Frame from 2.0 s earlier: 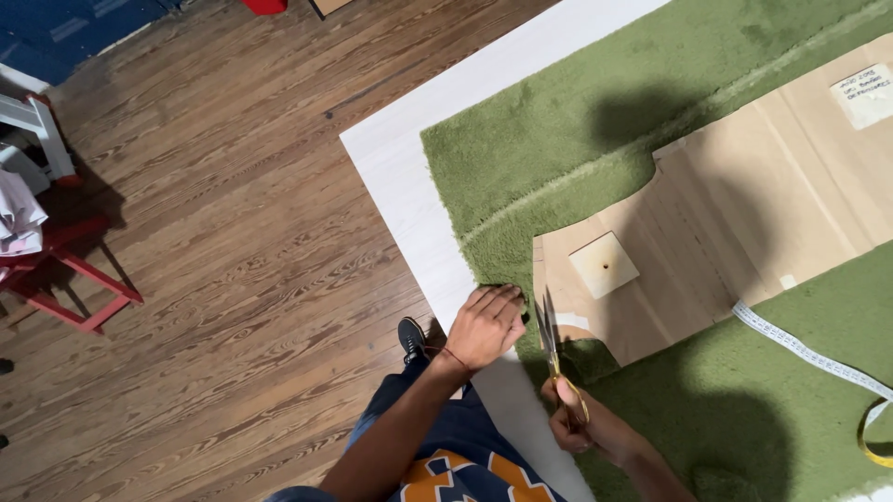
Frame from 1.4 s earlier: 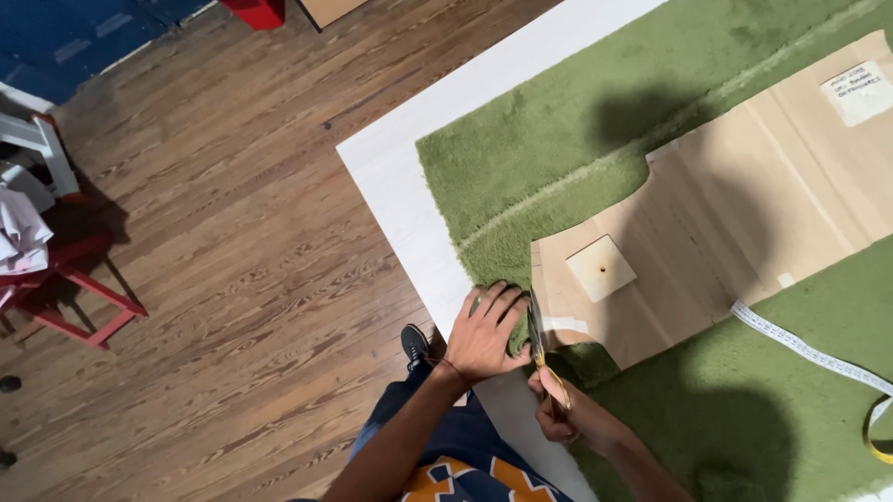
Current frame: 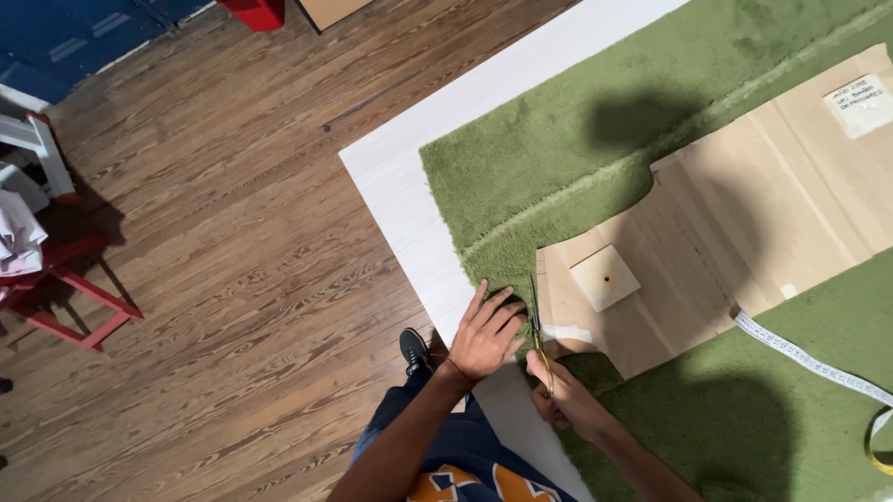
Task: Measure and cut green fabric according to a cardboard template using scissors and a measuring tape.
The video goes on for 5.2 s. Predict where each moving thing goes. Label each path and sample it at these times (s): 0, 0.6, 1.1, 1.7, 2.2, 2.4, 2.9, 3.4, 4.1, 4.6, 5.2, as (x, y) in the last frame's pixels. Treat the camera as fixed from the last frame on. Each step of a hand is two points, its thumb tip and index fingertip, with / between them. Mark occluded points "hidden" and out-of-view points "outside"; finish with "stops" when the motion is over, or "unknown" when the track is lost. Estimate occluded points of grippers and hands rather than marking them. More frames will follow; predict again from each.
gold-handled scissors: (539, 343) (537, 336) (537, 324) (537, 318) (536, 309) (536, 307) (538, 310) (538, 312) (537, 303) (536, 290) (533, 288)
left hand: (520, 339)/(520, 320) (518, 339)/(517, 321) (519, 338)/(515, 322) (519, 338)/(516, 322) (518, 340)/(517, 322) (517, 342)/(519, 322) (520, 341)/(521, 323) (503, 314)/(503, 303) (518, 276)/(518, 253) (514, 275)/(519, 257) (514, 274)/(517, 263)
right hand: (533, 355)/(530, 378) (527, 352)/(520, 367) (529, 340)/(522, 359) (525, 333)/(516, 342) (527, 324)/(519, 339) (525, 321)/(523, 341) (527, 325)/(530, 347) (543, 324)/(538, 358) (544, 317)/(534, 352) (530, 301)/(522, 329) (523, 299)/(517, 314)

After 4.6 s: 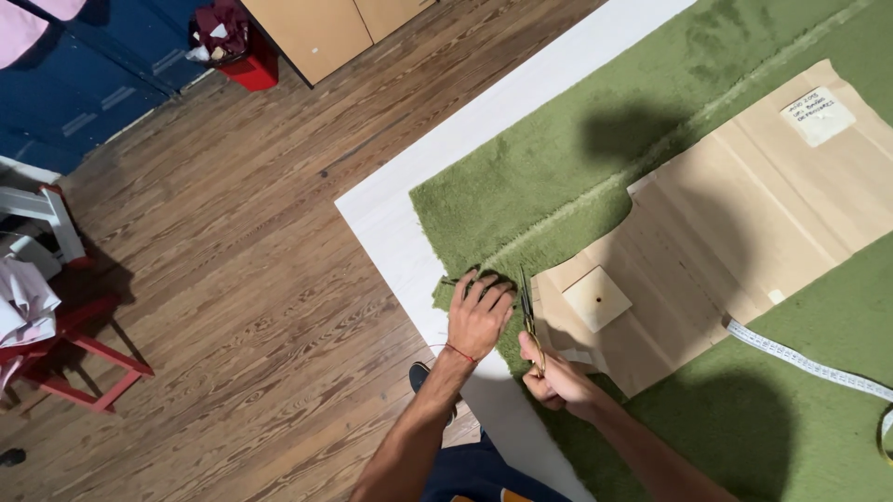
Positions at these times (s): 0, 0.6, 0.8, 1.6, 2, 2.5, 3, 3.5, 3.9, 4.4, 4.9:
gold-handled scissors: (532, 323) (529, 321) (530, 316) (536, 319) (534, 335) (513, 360) (473, 389) (484, 401) (473, 386) stops
left hand: (509, 310)/(512, 293) (509, 309)/(510, 298) (508, 310)/(510, 298) (510, 317)/(511, 301) (501, 315)/(504, 291) (497, 316)/(508, 290) (478, 301)/(528, 303) (474, 297)/(520, 302) (474, 288)/(514, 291) (483, 293)/(514, 289) (481, 299)/(514, 289)
right hand: (526, 335)/(522, 363) (520, 333)/(516, 348) (522, 332)/(528, 358) (529, 334)/(537, 357) (532, 352)/(520, 352) (513, 370)/(495, 375) (447, 400)/(452, 404) (467, 394)/(457, 386) (452, 384)/(443, 376) (464, 384)/(443, 370) (468, 387)/(444, 371)

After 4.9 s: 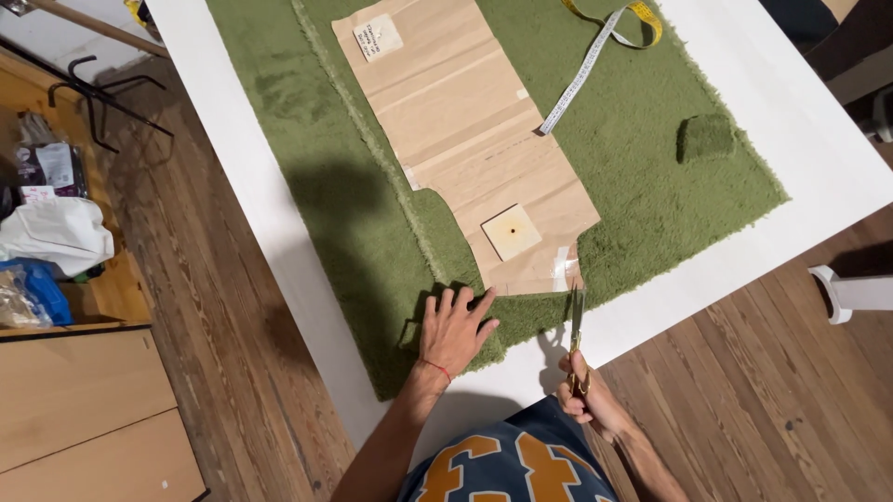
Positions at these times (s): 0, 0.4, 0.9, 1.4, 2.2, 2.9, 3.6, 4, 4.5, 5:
gold-handled scissors: (575, 343) (575, 339) (560, 342) (514, 350) (520, 352) (499, 334) (496, 329) (496, 324) (493, 312) (491, 304)
left hand: (496, 322)/(490, 289) (498, 323)/(489, 288) (497, 325)/(485, 289) (487, 321)/(470, 304) (475, 323)/(470, 312) (474, 325)/(470, 315) stops
right hand: (579, 350)/(558, 373) (579, 349)/(559, 373) (565, 354)/(549, 375) (526, 362)/(516, 386) (529, 368)/(529, 397) (499, 347)/(496, 370) (492, 345)/(485, 356) (491, 342)/(483, 350) (493, 331)/(490, 349) (493, 320)/(493, 340)

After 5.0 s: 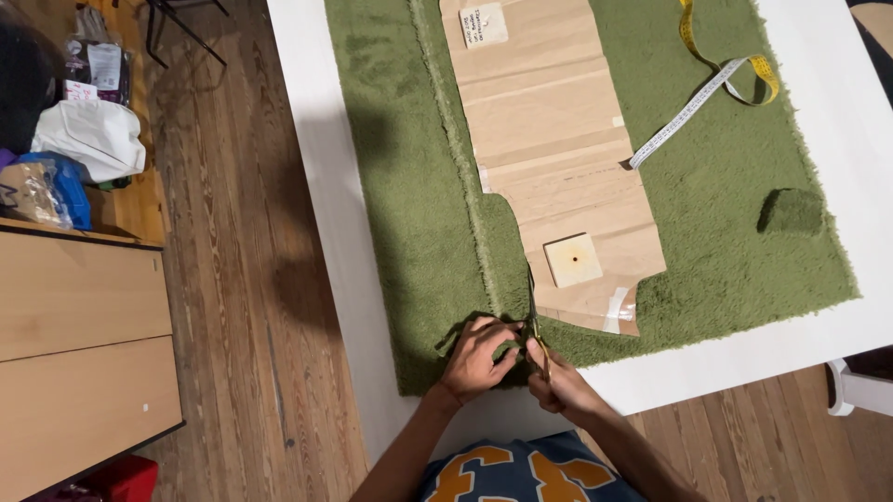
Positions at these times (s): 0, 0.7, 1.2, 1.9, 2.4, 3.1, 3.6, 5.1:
gold-handled scissors: (534, 326) (536, 310) (536, 300) (534, 279) (530, 261) (525, 242) (523, 236) (519, 223)
left hand: (516, 351)/(513, 340) (515, 354)/(514, 339) (511, 354)/(514, 338) (514, 351)/(514, 334) (513, 348)/(514, 331) (512, 345)/(512, 330) (508, 343)/(508, 327) (535, 292)/(509, 248)
right hand: (535, 344)/(528, 363) (538, 326)/(530, 350) (538, 315)/(534, 338) (536, 290)/(530, 312) (529, 273)/(518, 286) (529, 254)/(529, 278) (530, 249)/(535, 272) (531, 229)/(539, 255)

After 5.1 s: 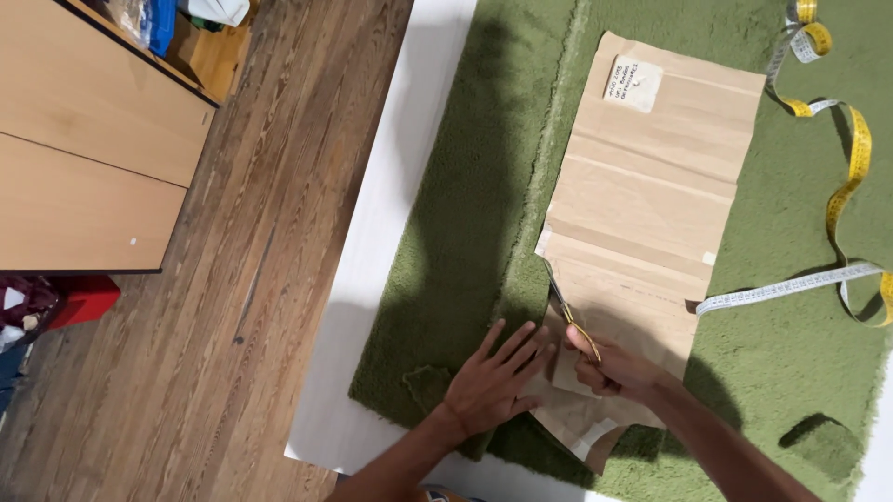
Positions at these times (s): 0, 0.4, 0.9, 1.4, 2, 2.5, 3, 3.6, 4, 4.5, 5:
gold-handled scissors: (568, 314) (569, 312) (580, 303) (589, 293) (594, 291) (594, 301) (592, 299) (589, 296) (576, 289) stops
left hand: (542, 403)/(544, 346) (539, 399)/(545, 342) (539, 395)/(547, 339) (539, 391)/(546, 337) (542, 390)/(546, 337) (560, 291)/(538, 277) (544, 283)/(528, 270) (544, 285)/(532, 275) (544, 288)/(533, 278) stops
right hand: (576, 330)/(568, 355) (577, 331)/(574, 350) (589, 326)/(582, 341) (608, 316)/(613, 332) (615, 310)/(611, 320) (619, 310)/(618, 342) (617, 304)/(627, 339) (609, 301)/(610, 336) (593, 303)/(606, 326) (596, 304)/(594, 319) (600, 305)/(594, 299)

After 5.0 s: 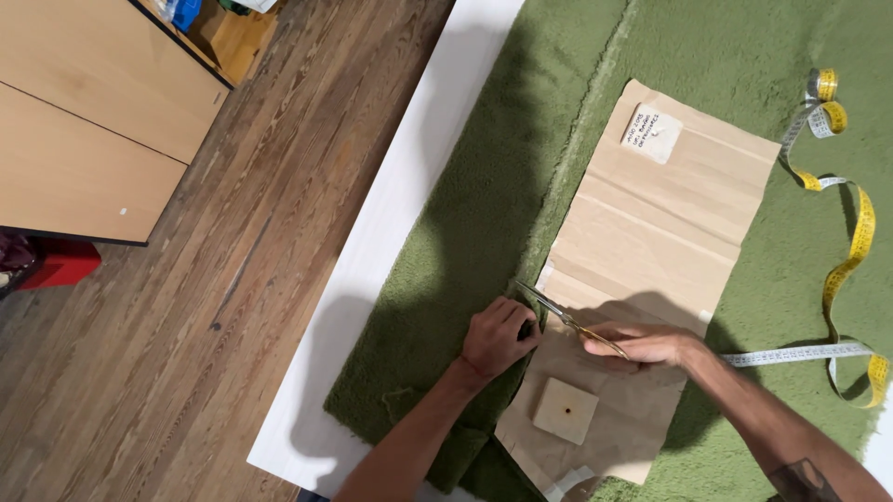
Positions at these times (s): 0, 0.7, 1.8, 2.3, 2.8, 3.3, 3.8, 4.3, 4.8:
gold-handled scissors: (568, 321) (561, 315) (556, 312) (554, 309) (550, 332) (533, 344) (526, 340) (526, 330) (527, 321)
left hand: (535, 324)/(527, 322) (535, 327)/(527, 323) (537, 331)/(529, 329) (537, 332)/(527, 330) (525, 327)/(518, 314) (511, 314)/(521, 285) (524, 306)/(522, 286) (517, 308)/(519, 284) (521, 310)/(532, 286)
right hand: (591, 348)/(585, 338) (583, 346)/(577, 333) (573, 340)/(570, 328) (569, 337)/(567, 328) (560, 351)/(565, 373) (534, 353)/(522, 385) (526, 352)/(511, 378) (525, 342)/(506, 366) (521, 332)/(501, 350)

